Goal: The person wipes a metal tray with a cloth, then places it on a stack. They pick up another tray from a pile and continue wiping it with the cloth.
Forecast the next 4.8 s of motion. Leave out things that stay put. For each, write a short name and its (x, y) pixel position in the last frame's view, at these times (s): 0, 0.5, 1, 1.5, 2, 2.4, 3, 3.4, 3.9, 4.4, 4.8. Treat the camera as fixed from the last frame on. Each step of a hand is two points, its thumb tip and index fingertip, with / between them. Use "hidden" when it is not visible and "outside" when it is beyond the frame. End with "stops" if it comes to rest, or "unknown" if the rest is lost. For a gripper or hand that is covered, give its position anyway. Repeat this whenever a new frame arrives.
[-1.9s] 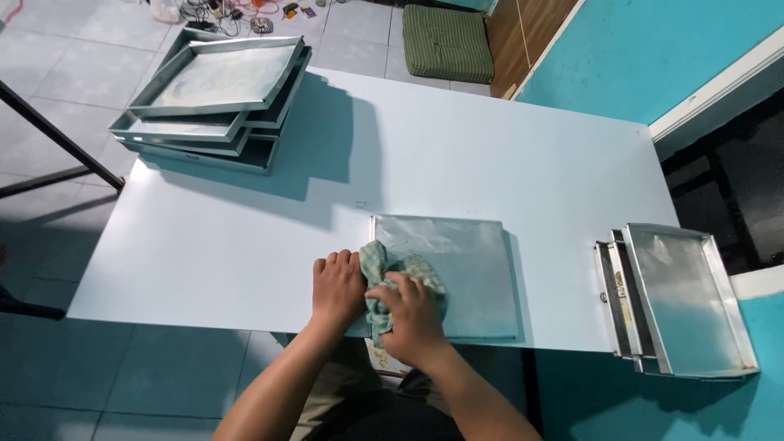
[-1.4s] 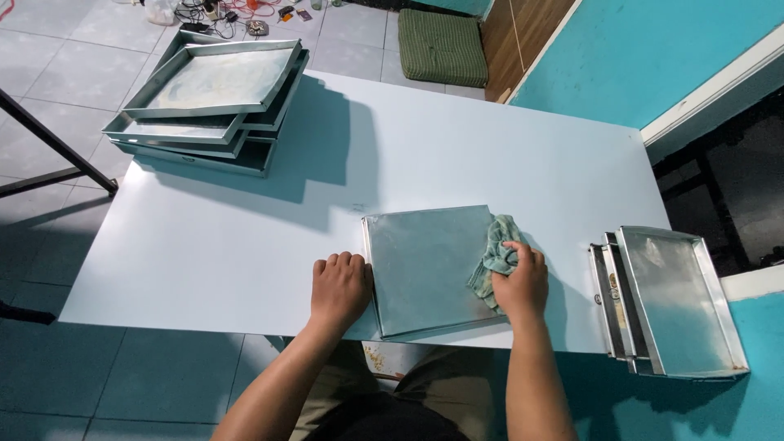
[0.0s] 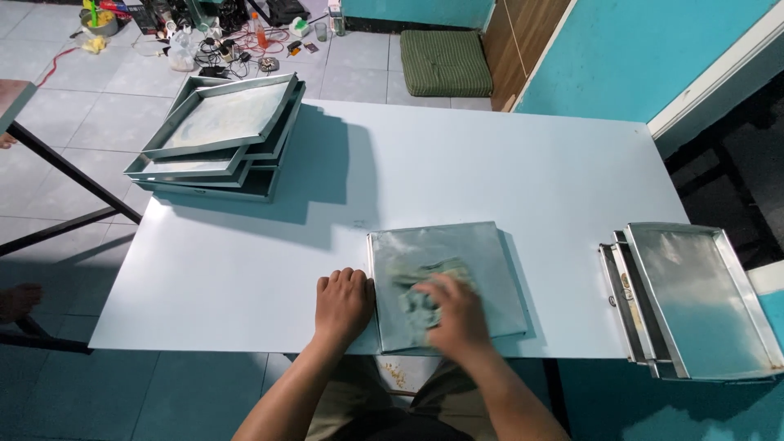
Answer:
green cloth: (429, 292) (493, 262) (473, 266) (439, 260) (418, 286) (491, 264) (416, 280) (496, 272) (428, 279) (484, 253) (422, 270)
right hand: (444, 323)/(414, 286) (482, 273)/(499, 247) (458, 299)/(451, 270) (450, 292)/(437, 257) (411, 329)/(391, 299) (491, 297)/(491, 262) (418, 323)/(396, 292) (496, 306)/(492, 276) (417, 319)/(407, 288) (476, 282)/(471, 254) (418, 306)/(399, 278)

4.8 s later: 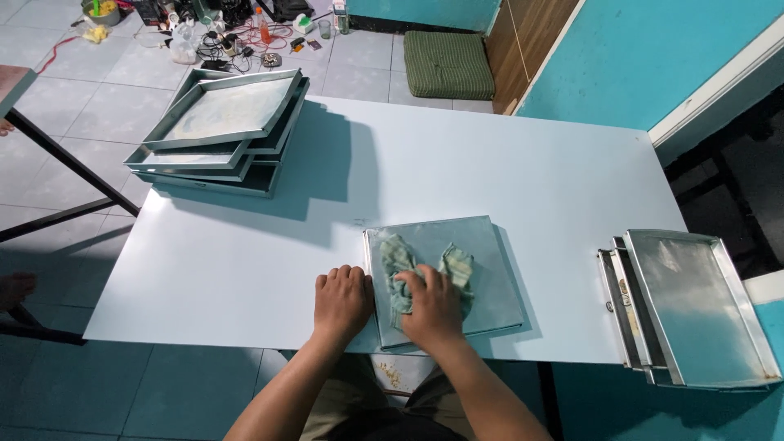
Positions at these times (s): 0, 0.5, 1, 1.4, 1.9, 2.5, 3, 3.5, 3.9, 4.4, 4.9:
green cloth: (423, 269) (488, 252) (409, 272) (464, 245) (413, 275) (464, 245) (481, 239) (489, 238) (489, 239) (422, 278) (488, 249)
right hand: (417, 306)/(399, 277) (483, 285)/(483, 254) (411, 307)/(389, 279) (460, 273)/(456, 245) (409, 312)/(390, 286) (457, 273)/(457, 244) (476, 262)/(477, 239) (480, 260)/(483, 238) (477, 266)/(481, 239) (418, 323)/(400, 291) (484, 273)/(481, 247)

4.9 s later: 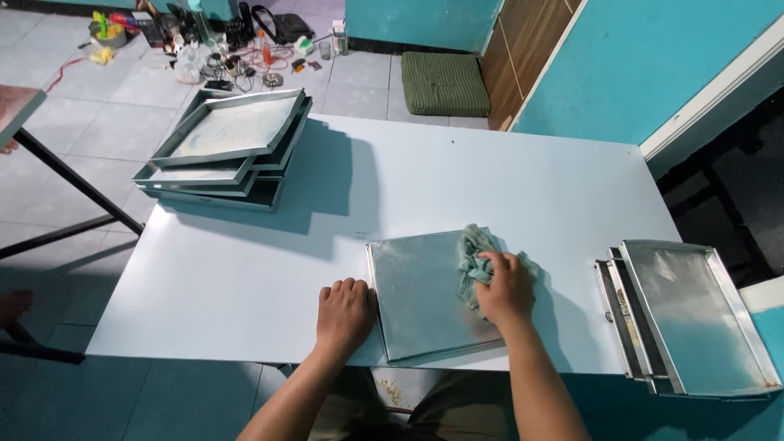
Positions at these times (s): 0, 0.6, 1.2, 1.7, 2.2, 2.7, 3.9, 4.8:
green cloth: (488, 261) (469, 256) (486, 262) (503, 266) (505, 279) (548, 289) stops
shiny metal tray: (440, 294) (439, 285) (434, 285) (419, 295) (397, 267) (526, 267) outside outside
left hand: (370, 292)/(363, 301) (369, 291)/(363, 300) (369, 292)/(362, 301) (346, 279)/(350, 290) (358, 287)/(327, 267) (457, 332)/(473, 323) (427, 340)/(428, 301) (425, 344)/(425, 308)
right hand: (485, 285)/(481, 259) (476, 279)/(474, 246) (469, 284)/(466, 254) (489, 268)/(496, 251) (458, 292)/(484, 252) (571, 347)/(502, 315) (683, 371)/(701, 360) (700, 372)/(725, 383)

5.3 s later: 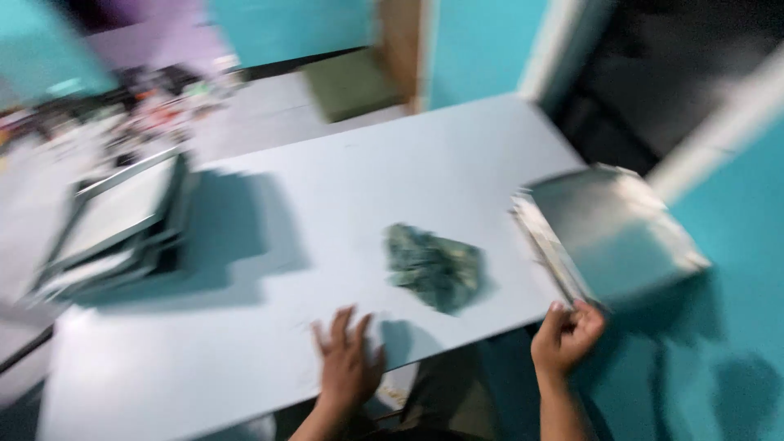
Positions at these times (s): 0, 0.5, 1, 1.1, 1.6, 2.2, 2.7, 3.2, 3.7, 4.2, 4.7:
green cloth: (432, 267) (414, 269) (418, 266) (420, 265) (421, 263) (425, 263) (462, 253) (459, 256) (451, 257) (404, 273) (366, 302)
smeared metal tray: (116, 208) (116, 208) (125, 207) (126, 208) (127, 209) (198, 150) (349, 290) (350, 299) (360, 305) stops
left hand: (381, 352)/(369, 319) (277, 304)/(265, 295) (148, 221)/(168, 233) (144, 219)/(167, 229) (144, 216)/(162, 220) (197, 233)/(210, 246) (268, 310)/(279, 324) (256, 286)/(268, 274) (280, 275)/(250, 255) (354, 362)/(344, 355) (355, 366)/(344, 368)
right hand: (560, 308)/(576, 306) (395, 292)/(403, 252) (405, 293)/(410, 253) (404, 293)/(411, 254) (404, 292)/(411, 253) (403, 293)/(410, 252) (454, 283)/(453, 247) (456, 282)/(456, 255) (456, 278)/(460, 257) (447, 289)/(445, 254) (405, 331)/(400, 314)

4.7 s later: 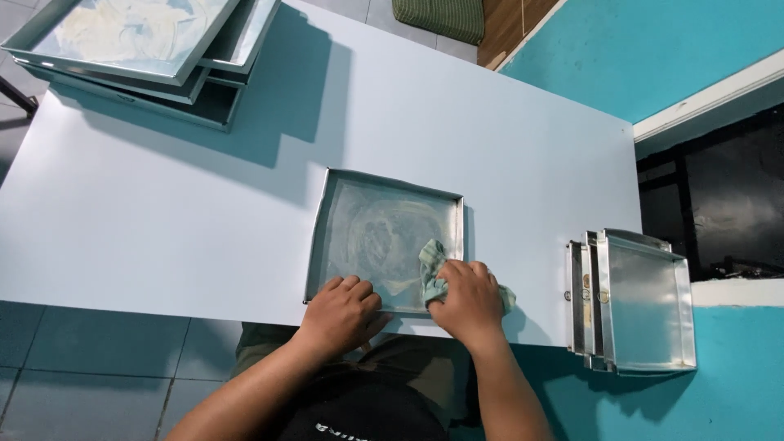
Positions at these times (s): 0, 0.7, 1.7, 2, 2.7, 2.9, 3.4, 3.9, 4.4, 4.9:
green cloth: (451, 274) (458, 235) (464, 225) (462, 286) (469, 216) (472, 237) (467, 292) (471, 231) (467, 250) (470, 265)
smeared metal tray: (386, 243) (387, 244) (393, 247) (393, 249) (396, 248) (398, 252) stops
right hand: (440, 303)/(440, 284) (442, 250)/(444, 232) (449, 232)/(453, 228) (442, 308)/(447, 298) (449, 223)/(453, 220) (452, 246)/(454, 243) (450, 307)/(451, 295) (455, 235)/(454, 227) (450, 264)/(453, 254) (450, 273)/(449, 263)

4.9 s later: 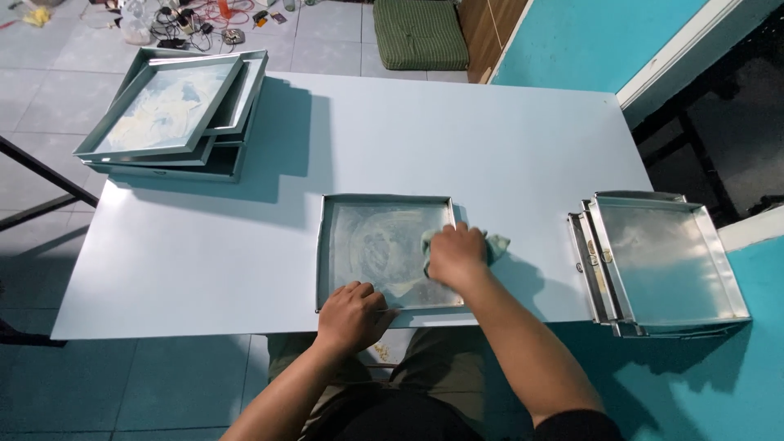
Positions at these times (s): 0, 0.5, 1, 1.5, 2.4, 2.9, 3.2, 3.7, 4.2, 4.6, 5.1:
green cloth: (459, 249) (459, 239) (463, 253) (460, 236) (457, 279) (456, 229) (454, 222) (460, 279) (452, 216) (450, 283) (453, 212)
right hand: (441, 258)/(442, 252) (442, 253)/(444, 248) (444, 262)/(447, 264) (444, 250)/(446, 249) (441, 297)/(437, 285) (435, 238)/(436, 237) (436, 232)/(442, 231) (451, 299)/(440, 292) (445, 224)/(429, 224) (446, 300)/(438, 307) (443, 219)/(434, 224)

